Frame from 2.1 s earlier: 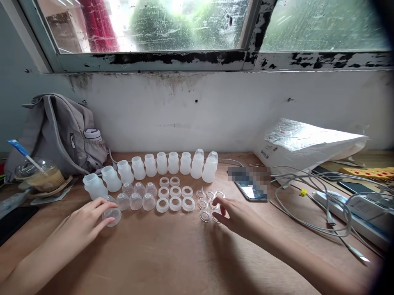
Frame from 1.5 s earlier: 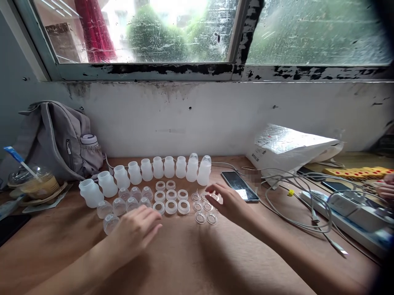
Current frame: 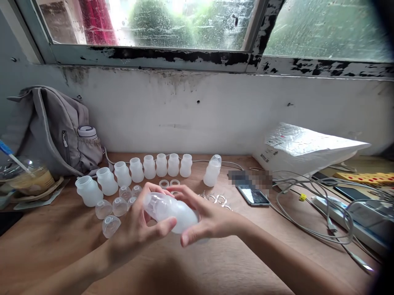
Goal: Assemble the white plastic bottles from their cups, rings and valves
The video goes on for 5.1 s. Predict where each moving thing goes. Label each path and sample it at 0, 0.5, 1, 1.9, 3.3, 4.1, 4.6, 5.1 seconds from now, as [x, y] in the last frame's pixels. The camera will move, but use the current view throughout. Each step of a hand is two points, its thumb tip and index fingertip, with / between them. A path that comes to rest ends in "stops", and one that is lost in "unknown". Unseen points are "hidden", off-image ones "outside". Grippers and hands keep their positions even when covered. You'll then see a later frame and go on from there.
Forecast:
white plastic bottle body: [179, 216] [208, 289] outside [228, 269] [227, 228] [223, 228] stops
clear dome cap: [155, 204] [181, 289] [155, 257] [130, 225] stops
white screw ring: [162, 207] [190, 287] [207, 289] [205, 243] [215, 228] outside outside outside
clear silicone nipple valve: hidden hidden [190, 282] [196, 232] hidden hidden hidden hidden
left hand: [176, 219]/[172, 201] outside/[188, 273] unknown
right hand: [181, 246]/[167, 194] outside outside [214, 280]/[208, 254] [223, 240]/[223, 216] [219, 239]/[222, 218] [216, 240]/[218, 220] [214, 240]/[216, 218]

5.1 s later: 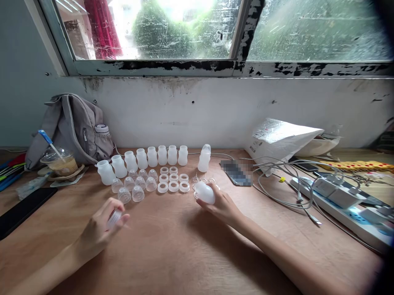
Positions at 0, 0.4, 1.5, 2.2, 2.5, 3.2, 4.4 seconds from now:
white plastic bottle body: [204, 193] [208, 187] [192, 158] stops
white screw ring: [114, 219] [170, 211] [164, 208] [169, 215] [170, 217] [168, 215] [182, 171]
clear silicone nipple valve: hidden [177, 213] [169, 206] [175, 215] [175, 218] [207, 200] [218, 196]
left hand: [127, 216]/[124, 215] [177, 216]/[174, 208] [172, 215]/[172, 205] [174, 222]/[175, 207] [171, 222]/[176, 211] [173, 219]/[175, 212] [185, 183]/[186, 175]
right hand: [200, 200]/[203, 187] [204, 188]/[205, 181] [195, 151]/[193, 152] [177, 221]/[174, 213] [178, 221]/[176, 218] [207, 206]/[203, 198] [220, 194]/[216, 188]

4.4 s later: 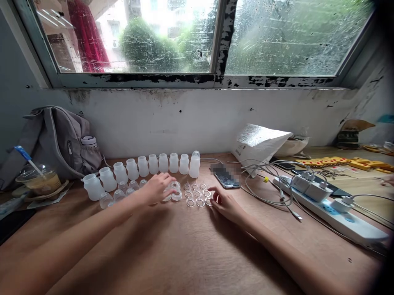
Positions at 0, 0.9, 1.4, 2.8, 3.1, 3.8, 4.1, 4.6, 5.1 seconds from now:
white plastic bottle body: [195, 168] [195, 168] [194, 167] [198, 195] [192, 205] [193, 232] [196, 234] [205, 227] [204, 230]
clear dome cap: [196, 156] [196, 156] [195, 155] [95, 209] [95, 216] stops
white screw ring: [195, 160] [195, 160] [195, 160] [185, 190] [180, 201] [174, 216] [177, 218] hidden hidden
clear silicone nipple valve: hidden hidden hidden [179, 186] [173, 198] [165, 210] hidden hidden hidden
left hand: [176, 191]/[177, 183] [176, 213]/[179, 203] [150, 221]/[157, 217] [108, 213]/[108, 200] [102, 219]/[98, 210] [144, 227]/[155, 209] [173, 217]/[177, 216] [179, 214]/[183, 210] [177, 217]/[182, 212]
right hand: [211, 199]/[207, 193] [211, 183]/[210, 178] [190, 165]/[197, 161] [192, 205]/[190, 189] [189, 216]/[186, 198] [183, 218]/[180, 226] [187, 231]/[182, 230] [199, 224]/[193, 228] [197, 230]/[191, 231]

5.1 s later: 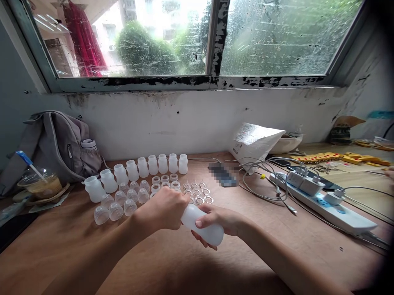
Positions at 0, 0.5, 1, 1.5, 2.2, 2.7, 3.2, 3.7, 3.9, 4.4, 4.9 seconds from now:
white plastic bottle body: [204, 225] [191, 216] [189, 207] [192, 203] [193, 202] [205, 173] [194, 166] stops
white screw ring: hidden hidden [177, 200] [178, 194] [173, 191] [166, 205] [167, 207] [170, 205] [173, 204] [180, 203] [179, 210]
clear silicone nipple valve: hidden hidden hidden [174, 191] [170, 186] [166, 199] [167, 200] [171, 200] [174, 200] [182, 202] [182, 208]
left hand: [178, 214]/[183, 210] [176, 220]/[176, 214] [173, 201]/[176, 199] [180, 186]/[171, 196] [171, 180]/[158, 191] [165, 198]/[160, 201] [164, 199]/[164, 201] [168, 200]/[168, 200] [178, 204]/[175, 205] [183, 214]/[183, 200] [182, 219]/[181, 205]
right hand: [197, 225]/[192, 227] [189, 230]/[183, 213] [188, 220]/[186, 205] [189, 215]/[186, 197] [188, 212]/[187, 197] [197, 178]/[202, 172] [189, 167]/[196, 163] [179, 198]/[179, 196] [178, 209]/[179, 208] [188, 206]/[185, 205] [186, 212]/[183, 210]

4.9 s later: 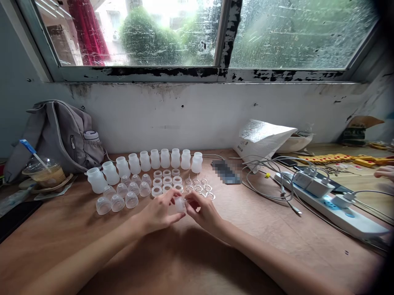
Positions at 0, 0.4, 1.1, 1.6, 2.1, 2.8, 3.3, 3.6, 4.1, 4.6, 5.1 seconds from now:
white screw ring: [180, 205] [168, 226] [155, 205] [155, 203] [154, 203] [154, 203] [154, 203] [159, 206] [170, 223] stops
clear silicone nipple valve: [183, 203] [172, 225] [194, 199] [193, 204] [191, 206] [190, 207] [190, 207] [178, 213] [174, 220] [169, 221] [170, 217]
left hand: [183, 214]/[182, 200] [169, 235]/[173, 221] [157, 212]/[159, 208] [154, 208]/[158, 202] [163, 224]/[168, 225] [169, 240]/[173, 229] [157, 212]/[159, 201] [159, 212]/[160, 209] [172, 232]/[176, 213] [172, 234]/[175, 216] [168, 212]/[171, 217]
right hand: [187, 207]/[184, 205] [174, 229]/[173, 224] [193, 204]/[192, 199] [192, 205]/[191, 201] [199, 197]/[198, 196] [196, 210]/[194, 205] [193, 208]/[191, 202] [182, 215]/[180, 211] [176, 229]/[176, 225] [180, 220]/[174, 215] [179, 225]/[171, 215]

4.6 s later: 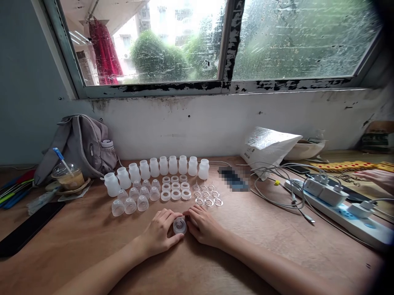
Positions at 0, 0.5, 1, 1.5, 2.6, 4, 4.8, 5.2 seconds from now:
white plastic bottle body: [112, 184] [112, 184] [112, 184] [112, 184] [113, 185] [165, 218] [164, 219] [162, 221]
white screw ring: [179, 226] [179, 223] [187, 202] [185, 209] [188, 205] [175, 213] [174, 218] [173, 218]
clear silicone nipple valve: [179, 223] [180, 219] [186, 200] [185, 211] [187, 210] [181, 210] [180, 216] [181, 216]
left hand: [182, 236]/[184, 219] [178, 214]/[181, 219] [182, 202]/[183, 201] [184, 214]/[184, 211] [120, 179]/[109, 176] [170, 223]/[173, 206] [170, 225]/[171, 209] [169, 226]/[170, 212]
right hand: [189, 223]/[183, 218] [189, 227]/[181, 217] [187, 201]/[191, 202] [186, 209]/[188, 208] [188, 205]/[182, 201] [184, 211]/[182, 210] [178, 224]/[175, 213] [180, 222]/[179, 214]

